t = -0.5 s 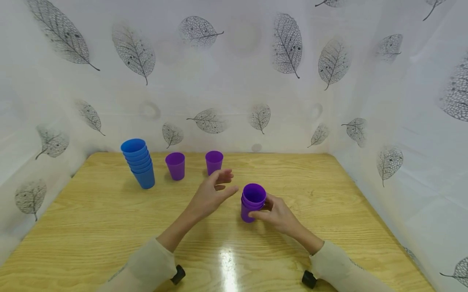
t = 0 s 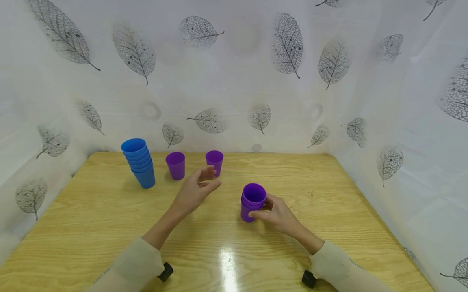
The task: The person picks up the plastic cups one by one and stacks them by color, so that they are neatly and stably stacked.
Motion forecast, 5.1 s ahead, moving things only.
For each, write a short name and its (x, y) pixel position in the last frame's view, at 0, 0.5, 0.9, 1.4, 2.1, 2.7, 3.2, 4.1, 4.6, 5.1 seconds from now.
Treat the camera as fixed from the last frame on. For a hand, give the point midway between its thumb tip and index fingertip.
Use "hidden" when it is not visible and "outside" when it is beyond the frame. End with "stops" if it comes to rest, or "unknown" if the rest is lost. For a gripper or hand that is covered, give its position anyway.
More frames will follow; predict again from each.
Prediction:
purple plastic cup: (215, 162) (215, 162) (215, 162) (215, 162) (215, 163) (214, 163) (217, 164) (221, 172) (228, 173) (240, 171)
left hand: (217, 175) (204, 168) (203, 165) (205, 160) (212, 158) (216, 158) (219, 158) (226, 166) (234, 168) (246, 166)

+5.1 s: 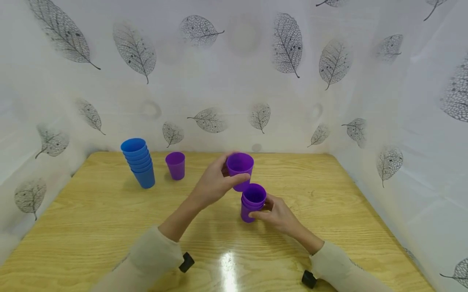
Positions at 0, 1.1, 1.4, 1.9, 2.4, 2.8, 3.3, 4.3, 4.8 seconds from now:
purple plastic cup: (240, 171) (255, 184) (255, 186) (255, 192) stops
left hand: (246, 165) (261, 182) (259, 182) (255, 182) (235, 181) (216, 178) (192, 176) (170, 172) (172, 165)

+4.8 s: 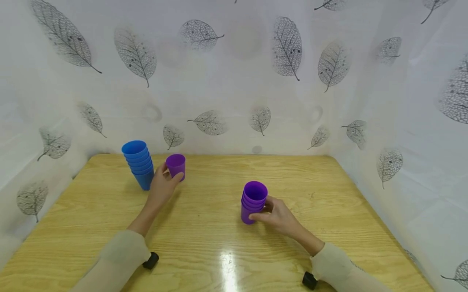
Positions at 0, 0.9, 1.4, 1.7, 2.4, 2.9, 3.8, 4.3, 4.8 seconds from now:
purple plastic cup: (176, 167) (176, 167) (178, 169) (181, 171) (190, 175) (201, 178) (225, 173) (239, 165) (253, 170)
left hand: (172, 167) (174, 160) (177, 162) (181, 163) (193, 167) (206, 172) (229, 166) (243, 157) (259, 161)

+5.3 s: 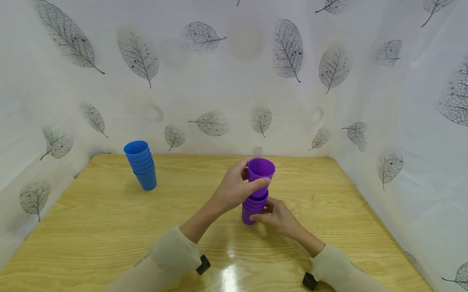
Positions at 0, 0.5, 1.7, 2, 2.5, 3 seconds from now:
stack of purple plastic cups: (249, 215) (249, 215) (250, 215) (251, 212) (255, 204) (259, 194)
purple plastic cup: (260, 177) (259, 180) (257, 192) (258, 188) (262, 181) (266, 172)
left hand: (266, 170) (265, 174) (238, 181) (221, 184) (190, 188) (160, 192)
right hand: (250, 210) (251, 210) (250, 210) (252, 207) (256, 200) (260, 190)

